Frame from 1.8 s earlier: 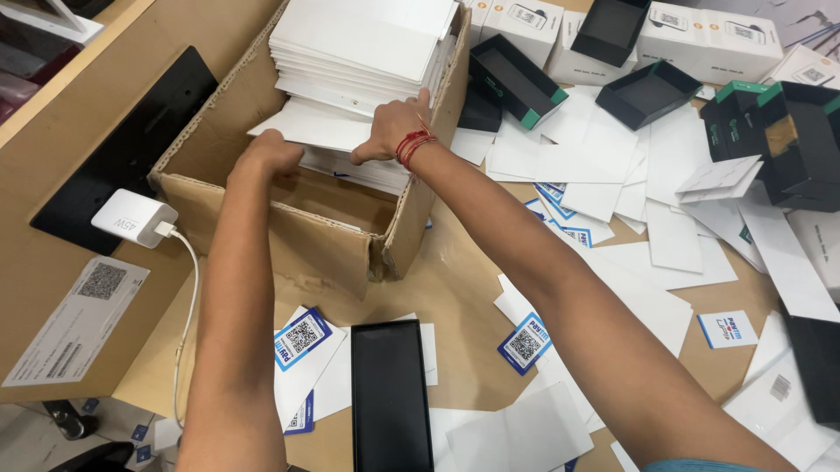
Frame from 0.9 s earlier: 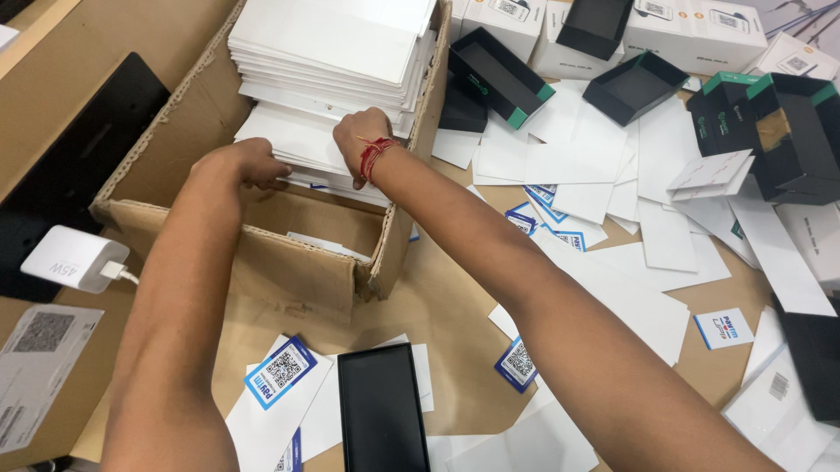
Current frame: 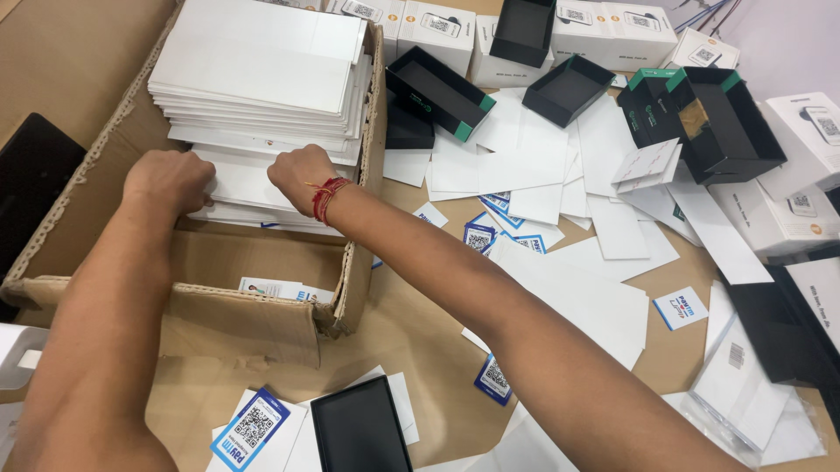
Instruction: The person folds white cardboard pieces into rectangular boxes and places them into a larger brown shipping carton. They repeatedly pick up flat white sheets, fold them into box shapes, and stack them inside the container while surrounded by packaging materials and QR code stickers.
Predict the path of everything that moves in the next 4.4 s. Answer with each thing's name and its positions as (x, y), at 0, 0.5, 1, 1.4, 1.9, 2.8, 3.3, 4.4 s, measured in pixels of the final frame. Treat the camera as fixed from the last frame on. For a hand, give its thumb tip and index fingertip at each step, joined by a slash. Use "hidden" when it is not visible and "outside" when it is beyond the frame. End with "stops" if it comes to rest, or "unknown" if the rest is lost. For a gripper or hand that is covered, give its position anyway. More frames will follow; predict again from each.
bundle of white cardboard sheets: (252, 181) (281, 199) stops
bundle of white cardboard sheets: hidden hidden (558, 309) (574, 312) (571, 303) (566, 282) (561, 289) (515, 267)
left hand: (204, 204)/(194, 190) (273, 161)/(255, 156) (552, 277)/(531, 210) (560, 316)/(542, 238) (562, 302)/(536, 249) (553, 281)/(533, 245) (538, 298)/(532, 271) (460, 275)/(442, 259)
right hand: (299, 182)/(296, 186) (349, 143)/(363, 149) (546, 260)/(566, 223) (561, 269)/(576, 233) (562, 305)/(570, 266) (559, 296)/(557, 261) (552, 291)/(544, 276) (490, 275)/(486, 261)

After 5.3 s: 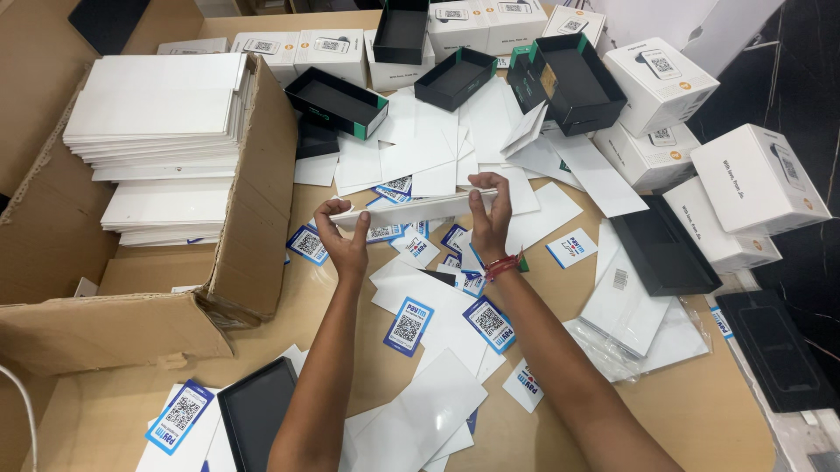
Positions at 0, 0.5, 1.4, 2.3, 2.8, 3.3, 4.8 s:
bundle of white cardboard sheets: (413, 210) (408, 220) (409, 221) (151, 144) (130, 193) (145, 188) (167, 197)
left hand: (366, 214)/(338, 204) (380, 230)/(356, 217) (374, 220)/(354, 215) (83, 218)/(94, 222) (143, 238)/(136, 234) (188, 215)/(177, 218) (212, 122)/(201, 113)
right hand: (474, 195)/(479, 182) (456, 204)/(459, 195) (467, 198)/(462, 208) (221, 179)/(252, 122) (167, 211)/(206, 189) (190, 195)/(189, 184) (431, 225)/(449, 189)

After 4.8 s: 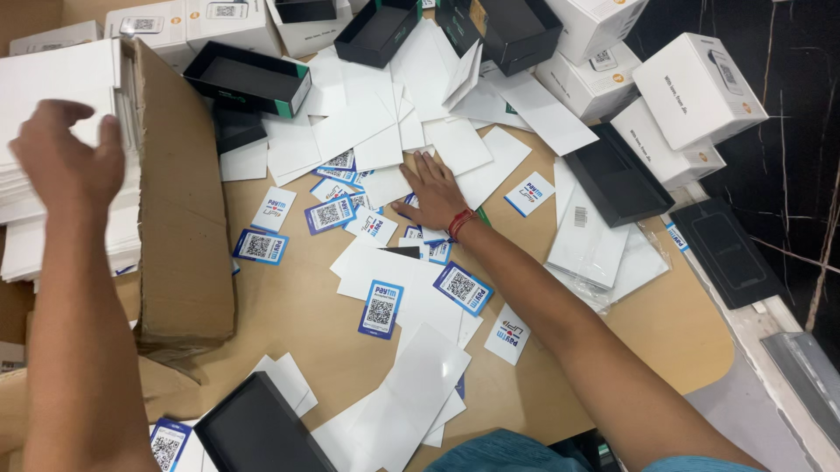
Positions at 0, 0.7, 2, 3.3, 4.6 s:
bundle of white cardboard sheets: hidden (403, 169) (416, 149) (353, 200) (355, 209)
left hand: (105, 137)/(88, 128) (422, 161)/(364, 118) (395, 204)/(395, 129) (320, 215)/(276, 203) (301, 229)/(285, 227)
right hand: (392, 207)/(403, 164) (398, 201)/(414, 162) (436, 163)/(511, 110) (401, 193)/(415, 157) (395, 205)/(404, 195)

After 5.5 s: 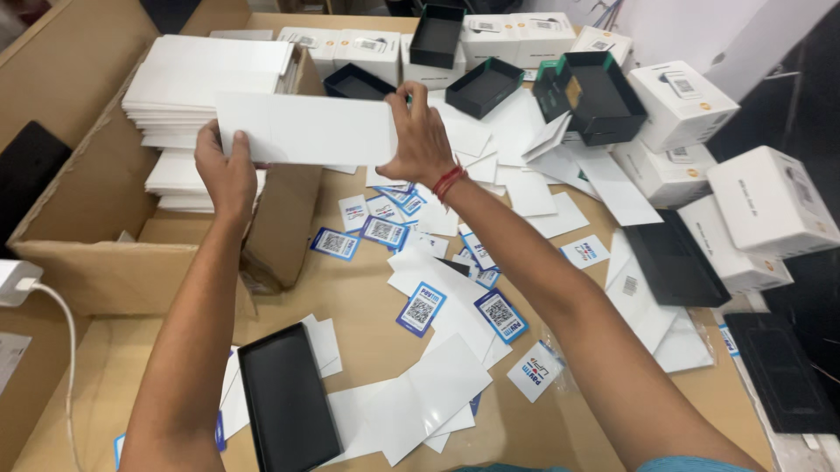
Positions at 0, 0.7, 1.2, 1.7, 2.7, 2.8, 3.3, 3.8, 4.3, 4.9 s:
bundle of white cardboard sheets: (308, 130) (208, 154) (199, 159) (204, 161) (213, 170) stops
left hand: (238, 135)/(227, 121) (208, 194)/(189, 194) (212, 192)/(191, 189) (205, 203)/(192, 189) (299, 116)/(295, 101) (372, 130)/(363, 121) (453, 206)/(430, 181) (452, 203)/(429, 178) (450, 203)/(428, 180) (430, 189)/(401, 168)
right hand: (383, 164)/(391, 102) (253, 170)/(273, 144) (266, 179)/(262, 160) (256, 183)/(255, 162) (482, 214)/(508, 187) (482, 214)/(508, 187) (454, 163)/(485, 131) (443, 176)/(457, 163) (444, 181)/(468, 151) (488, 189)/(509, 147)

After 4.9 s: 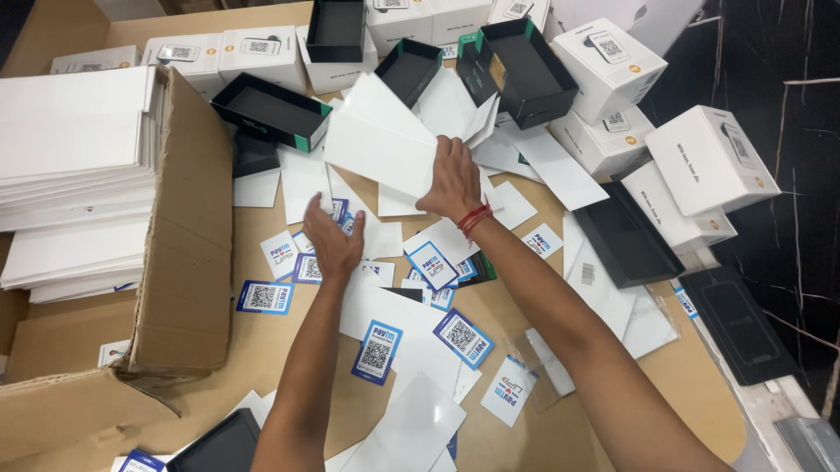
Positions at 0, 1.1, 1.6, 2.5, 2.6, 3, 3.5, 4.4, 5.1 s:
bundle of white cardboard sheets: (387, 142) (383, 203) (361, 202) outside outside (26, 240) (40, 240) (30, 231) (76, 242)
left hand: (360, 211)/(320, 193) (323, 199)/(315, 203) (312, 202)/(296, 208) outside outside (16, 290)/(4, 304) (57, 275)/(35, 281) (68, 262)/(53, 256) (32, 259)/(34, 254)
right hand: (426, 200)/(440, 148) (417, 198)/(451, 170) (393, 198)/(413, 192) (104, 236)/(98, 122) (76, 254)/(95, 165) (71, 277)/(128, 230) (120, 271)/(128, 225) (122, 266)/(123, 230) (47, 222)/(76, 217)

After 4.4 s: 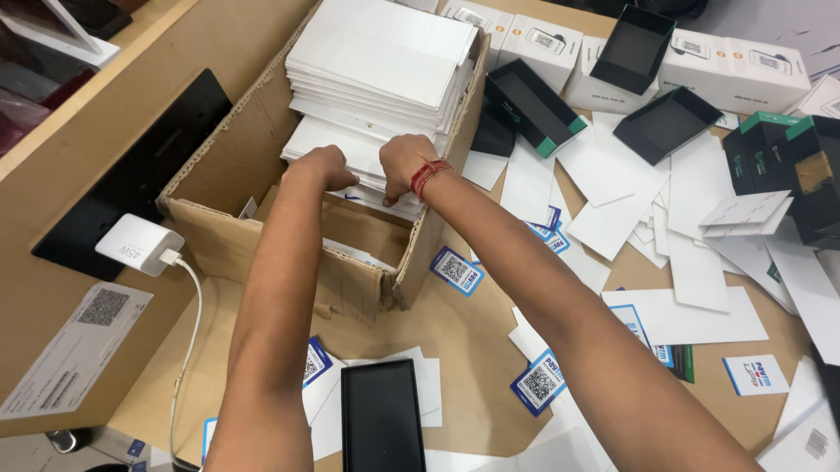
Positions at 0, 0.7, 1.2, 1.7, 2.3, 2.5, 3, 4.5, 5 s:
bundle of white cardboard sheets: (344, 148) (358, 169) stops
bundle of white cardboard sheets: hidden hidden hidden (628, 219) (628, 219) (623, 220) (620, 195) (572, 265) (578, 277)
left hand: (351, 183)/(338, 172) (336, 170)/(335, 166) (558, 252)/(553, 229) (598, 336)/(581, 267) (597, 283)/(571, 246) (596, 284)/(578, 253) (599, 283)/(579, 253) (476, 237)/(482, 224) (505, 249)/(512, 247)
right hand: (391, 206)/(403, 178) (407, 158)/(418, 161) (574, 281)/(597, 241) (592, 320)/(626, 275) (611, 269)/(615, 258) (622, 233)/(647, 237) (592, 194)/(656, 213) (634, 306)/(643, 282) (612, 291)/(641, 269)

